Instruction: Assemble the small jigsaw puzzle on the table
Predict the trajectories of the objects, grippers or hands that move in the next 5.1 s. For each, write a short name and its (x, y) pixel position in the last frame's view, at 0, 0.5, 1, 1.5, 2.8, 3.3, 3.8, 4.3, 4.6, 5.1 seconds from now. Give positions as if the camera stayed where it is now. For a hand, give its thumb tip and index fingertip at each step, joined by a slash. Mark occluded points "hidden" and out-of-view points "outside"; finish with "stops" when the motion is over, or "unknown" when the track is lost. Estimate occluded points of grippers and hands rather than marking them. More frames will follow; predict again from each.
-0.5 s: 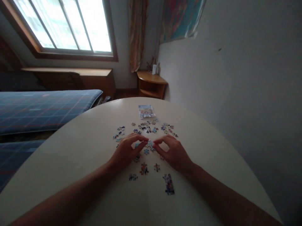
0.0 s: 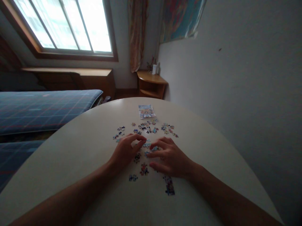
left hand: (144, 140)/(145, 141) (146, 146)/(148, 147) (147, 148)/(148, 150) (147, 149)/(148, 151) (146, 148)/(148, 150) (146, 148)/(147, 150) (146, 148)/(148, 150) (145, 146)/(148, 146) (144, 145)/(147, 145) (145, 147)/(148, 148)
right hand: (150, 166)/(147, 158) (156, 149)/(153, 148) (157, 149)/(152, 147) (157, 149)/(152, 148) (156, 150)/(149, 150) (156, 150)/(149, 149) (157, 150)/(149, 149) (156, 150)/(151, 149) (152, 155)/(149, 152) (150, 156)/(149, 153)

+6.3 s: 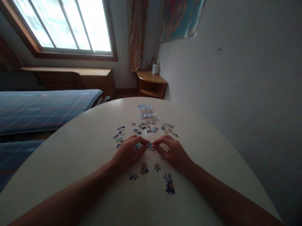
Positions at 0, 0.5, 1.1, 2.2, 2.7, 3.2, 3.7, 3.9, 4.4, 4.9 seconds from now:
blue patterned puzzle piece: (150, 146) (145, 139) (148, 145) (152, 147) (151, 148) (150, 150) stops
left hand: (145, 145)/(148, 144) (142, 140)/(144, 138) (143, 145)/(146, 144) (148, 147)/(150, 147) (147, 148)/(148, 149) (146, 152)/(147, 153) stops

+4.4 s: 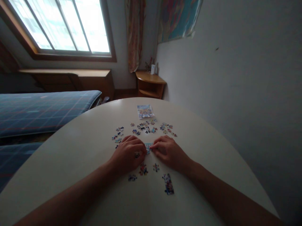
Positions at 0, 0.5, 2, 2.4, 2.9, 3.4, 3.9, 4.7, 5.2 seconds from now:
greenish multicolored puzzle piece: hidden hidden (160, 156) (157, 155) (151, 153) (152, 150) (158, 141) (160, 144) (161, 151)
left hand: (143, 153)/(146, 156) (144, 153)/(145, 156) (147, 157)/(155, 151) (148, 156)/(155, 151) (147, 152)/(149, 153) (148, 150)/(149, 153) (144, 152)/(151, 148) (139, 141)/(146, 141) (146, 150)/(153, 149)
right hand: (154, 151)/(150, 149) (155, 151)/(149, 149) (162, 158)/(161, 156) (161, 156)/(160, 155) (154, 153)/(154, 153) (156, 152)/(153, 149) (162, 142)/(157, 138) (162, 143)/(159, 140) (164, 151)/(162, 151)

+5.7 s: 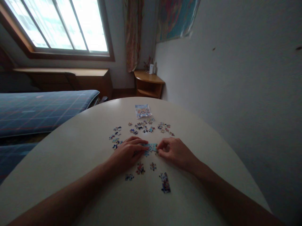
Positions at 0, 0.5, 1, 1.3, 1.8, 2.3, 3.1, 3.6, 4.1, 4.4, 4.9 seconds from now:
right hand: (160, 150)/(158, 150) (160, 150)/(158, 150) (159, 151)/(159, 150) (158, 151)/(158, 151) (157, 151)/(159, 152) (157, 150)/(158, 151) (156, 151)/(154, 145) (156, 151)/(154, 144) (157, 142)/(156, 135) (161, 135)/(161, 127) (157, 131)/(159, 122)

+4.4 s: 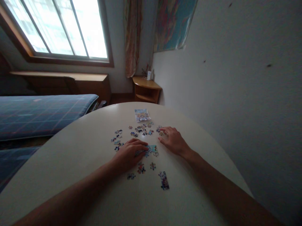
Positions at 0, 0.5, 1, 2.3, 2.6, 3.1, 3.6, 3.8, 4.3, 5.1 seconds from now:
dark blue and white puzzle piece: hidden hidden hidden (156, 139) (155, 140) (148, 142) (145, 144) (142, 138) (136, 149) (135, 150)
left hand: (144, 152)/(149, 150) (145, 152)/(149, 150) (144, 152)/(149, 150) (144, 151)/(149, 150) (144, 151)/(149, 149) (142, 146)/(145, 142) (142, 145)/(144, 143) (139, 140)/(140, 138) (133, 149)/(136, 146) (131, 148)/(135, 147)
right hand: (159, 137)/(160, 130) (156, 134)/(157, 126) (172, 128)/(169, 125) (157, 143)/(153, 138) (155, 141)/(153, 137) (150, 144)/(148, 139) (150, 147)/(148, 141) (148, 152)/(145, 148) (145, 185)/(134, 164) (147, 178)/(137, 158)

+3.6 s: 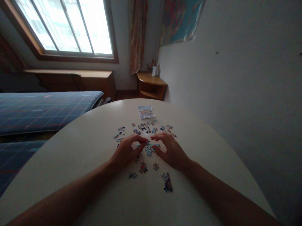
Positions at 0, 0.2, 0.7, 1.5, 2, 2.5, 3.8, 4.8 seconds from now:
dark blue and white puzzle piece: (148, 143) (145, 137) (138, 147) (138, 148) (138, 149) (138, 150) (138, 151) hidden
left hand: (145, 143)/(147, 142) (141, 139)/(142, 136) (135, 147)/(138, 145) (134, 146)/(138, 145) (134, 147)/(138, 146) (136, 150)/(138, 149) (136, 153)/(139, 152) (137, 153)/(139, 153)
right hand: (153, 146)/(151, 140) (151, 152)/(148, 147) (147, 187)/(136, 163) (149, 179)/(139, 157) (148, 177)/(139, 154) (148, 178)/(140, 153) (148, 176)/(139, 154) (148, 180)/(139, 160)

